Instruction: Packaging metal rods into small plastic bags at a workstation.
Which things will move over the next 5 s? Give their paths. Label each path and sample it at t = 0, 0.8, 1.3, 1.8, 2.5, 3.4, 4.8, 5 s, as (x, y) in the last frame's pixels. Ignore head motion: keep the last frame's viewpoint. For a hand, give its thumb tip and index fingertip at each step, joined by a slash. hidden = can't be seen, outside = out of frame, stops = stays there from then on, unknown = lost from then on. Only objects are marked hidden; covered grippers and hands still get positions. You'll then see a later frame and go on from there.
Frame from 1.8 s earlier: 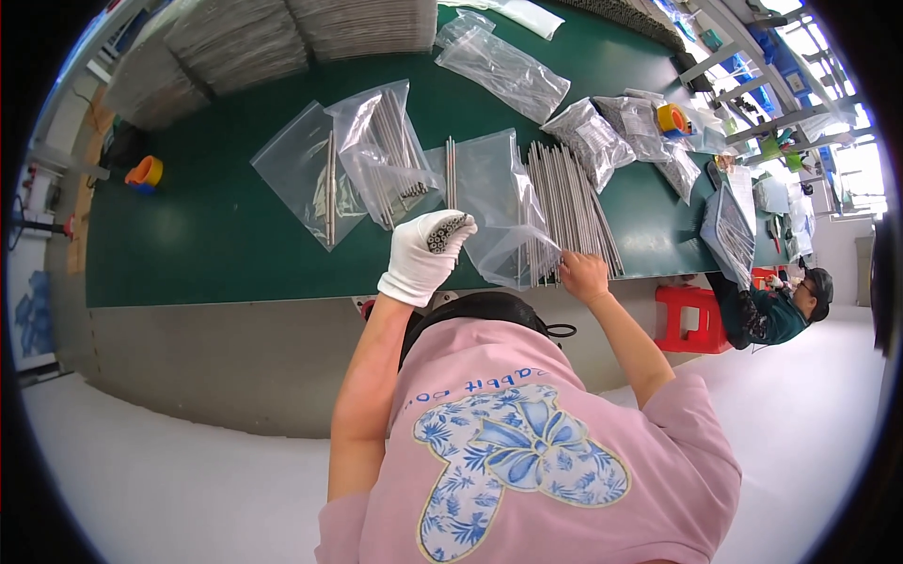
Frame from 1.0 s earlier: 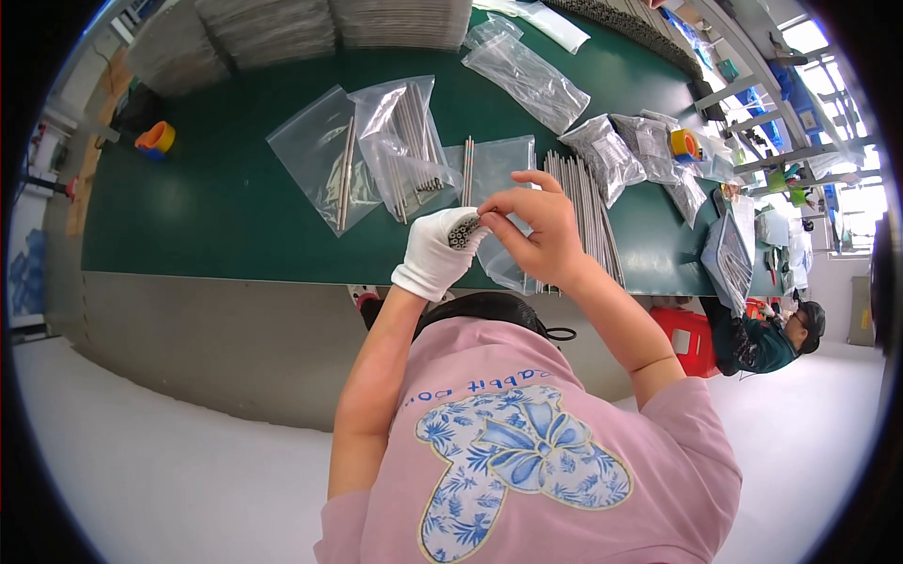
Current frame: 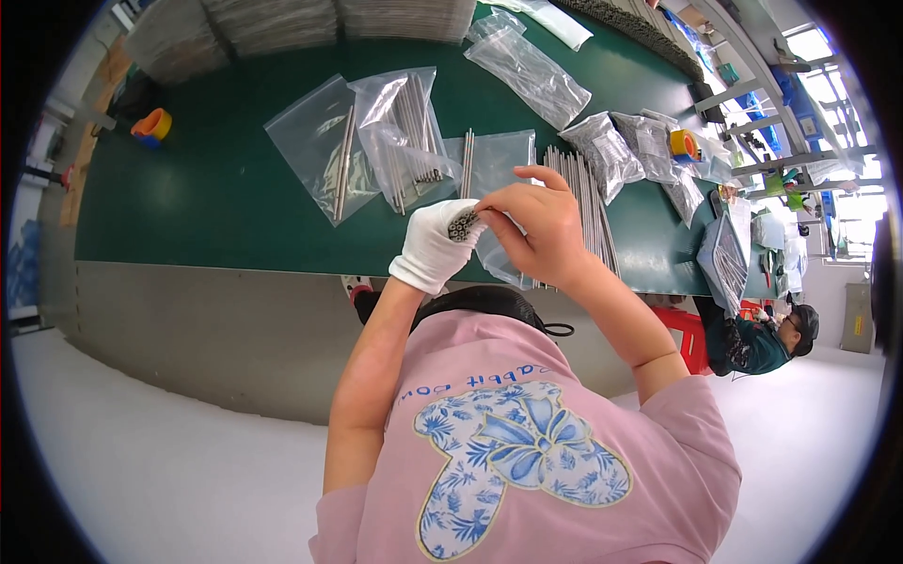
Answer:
right hand: (487, 215)/(486, 210) (489, 215)/(492, 211) (485, 215)/(488, 211) (480, 212)/(482, 213) (479, 213)/(480, 211) (482, 222)/(485, 220) (485, 229)/(485, 228) (483, 232)/(482, 229)

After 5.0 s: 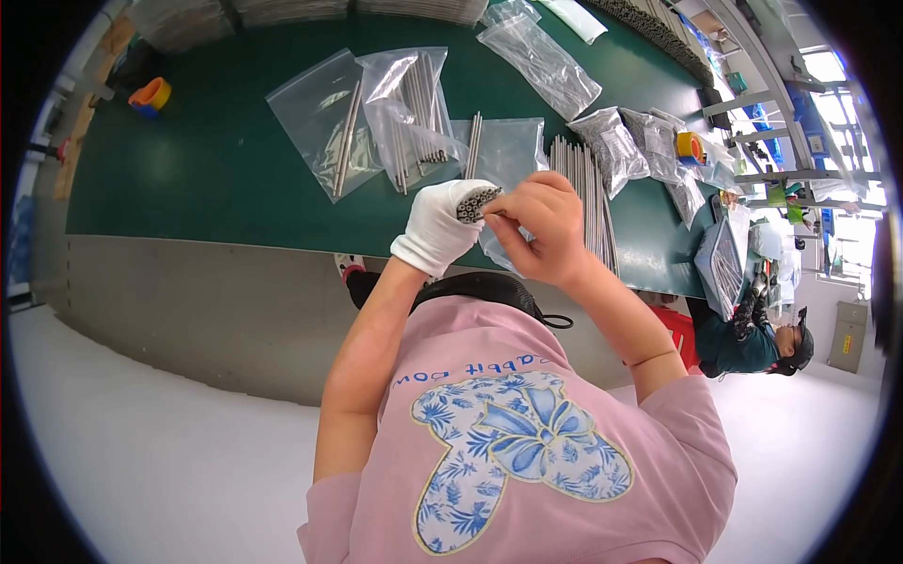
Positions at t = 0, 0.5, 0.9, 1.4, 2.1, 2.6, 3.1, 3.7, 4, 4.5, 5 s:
right hand: (494, 216)/(494, 213) (495, 220)/(493, 216) (492, 216)/(494, 212) (491, 215)/(499, 216) (491, 206)/(496, 207) (495, 204)/(499, 205) (485, 205)/(491, 206) (499, 182)/(503, 183) (491, 196)/(498, 196) (488, 191)/(482, 187) (514, 175)/(504, 180)

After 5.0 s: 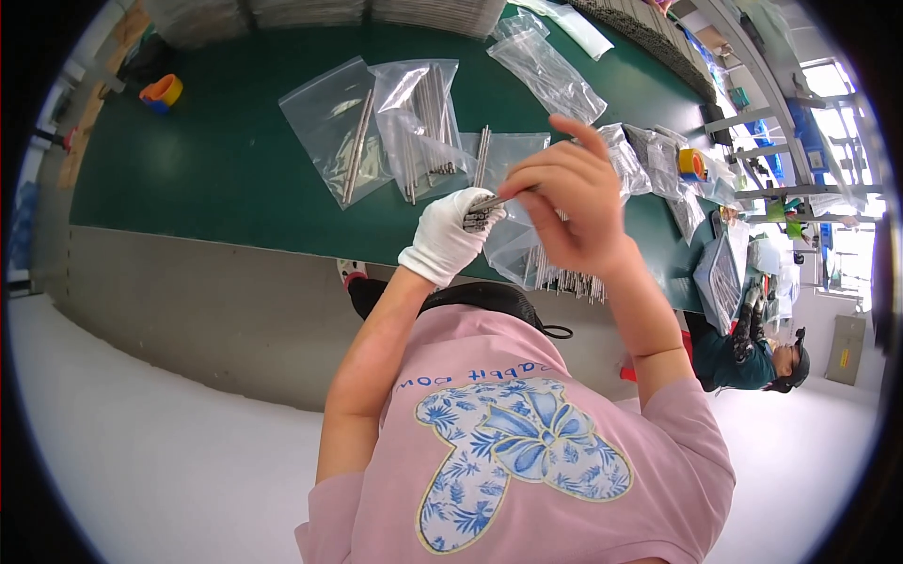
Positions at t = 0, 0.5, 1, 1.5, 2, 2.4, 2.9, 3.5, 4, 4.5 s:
bundle of thin metal rods: (478, 217) (476, 216) (479, 212) (458, 211) (455, 211) (462, 210) (465, 215) (469, 214) stops
single thin metal rod: (495, 202) (516, 207) (523, 189) (649, 131) (583, 221) hidden hidden hidden hidden hidden
right hand: (525, 190)/(517, 193) (558, 184)/(542, 189) (536, 177)/(536, 163) (692, 155)/(696, 146) (569, 280)/(563, 271) (569, 209)/(566, 204) (489, 210)/(485, 206) (491, 209)/(490, 208) (493, 208)/(491, 207) (487, 215)/(484, 214)

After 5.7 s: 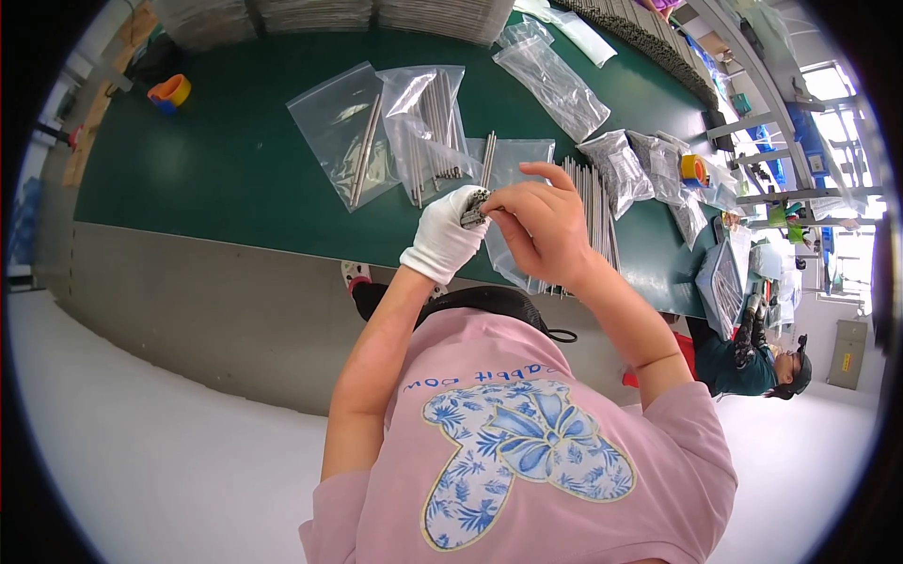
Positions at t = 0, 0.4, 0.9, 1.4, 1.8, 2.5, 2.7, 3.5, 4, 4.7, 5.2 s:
bundle of thin metal rods: (474, 211) (480, 210) (470, 207) (451, 203) (444, 208) (461, 215) (462, 216) (474, 213) stops
single thin metal rod: hidden hidden (486, 197) (666, 142) (613, 219) hidden hidden hidden hidden hidden hidden
right hand: (499, 212)/(495, 210) (509, 206)/(507, 200) (500, 209)/(498, 202) (754, 164)/(759, 155) (605, 263)/(608, 262) (499, 230)/(500, 224) (481, 230)/(482, 224) (482, 233)/(480, 228) (495, 223)/(494, 220) (496, 220)/(494, 219) (493, 215)/(494, 214)

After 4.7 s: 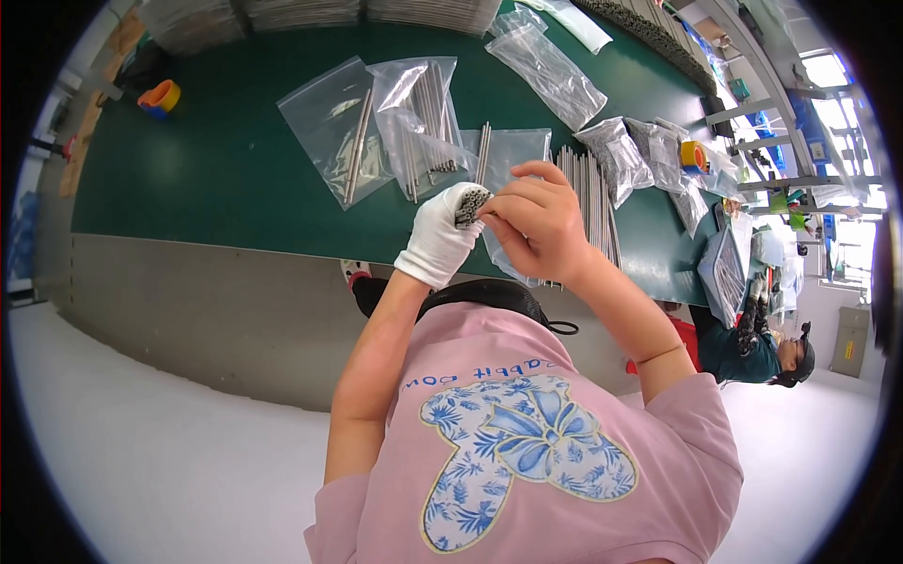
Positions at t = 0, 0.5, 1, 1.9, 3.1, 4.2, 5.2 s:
bundle of thin metal rods: (471, 207) (468, 209) (470, 210) (474, 211) (473, 212) (476, 207) (436, 198)
single thin metal rod: hidden hidden hidden hidden hidden (516, 191) (605, 205)
left hand: (480, 214)/(481, 198) (484, 214)/(482, 196) (484, 213)/(484, 197) (494, 211)/(489, 197) (491, 212)/(490, 197) (491, 210)/(490, 199) (462, 196)/(459, 188)
right hand: (491, 215)/(490, 214) (488, 210)/(489, 209) (489, 212)/(492, 212) (500, 202)/(501, 202) (493, 209)/(495, 204) (537, 182)/(534, 178) (606, 194)/(609, 188)

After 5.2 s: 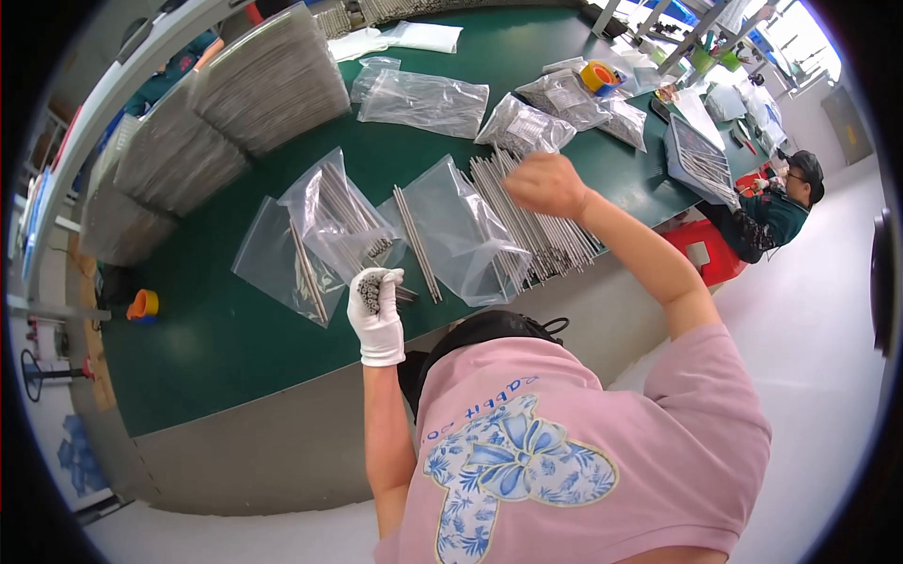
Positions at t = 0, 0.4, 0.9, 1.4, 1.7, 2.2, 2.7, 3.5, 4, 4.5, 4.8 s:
bundle of thin metal rods: (372, 290) (387, 302) (391, 301) (399, 298) (402, 299) (407, 297) (410, 297) (414, 291) (414, 289) stops
left hand: (391, 275)/(386, 271) (411, 284)/(403, 283) (410, 284)/(403, 280) (415, 283)/(404, 276) (418, 280)/(407, 274) (423, 283)/(410, 277) (421, 283)/(413, 274) (427, 277)/(415, 270) stops
right hand: (515, 186)/(511, 181) (552, 262)/(543, 256) (412, 280)/(408, 273) (391, 281)/(390, 275) (392, 284)/(393, 278) (406, 279)/(400, 279) (410, 281)/(404, 282) (413, 274)/(407, 275) (417, 271)/(412, 270) (425, 277)/(416, 283) (421, 275)/(412, 280)

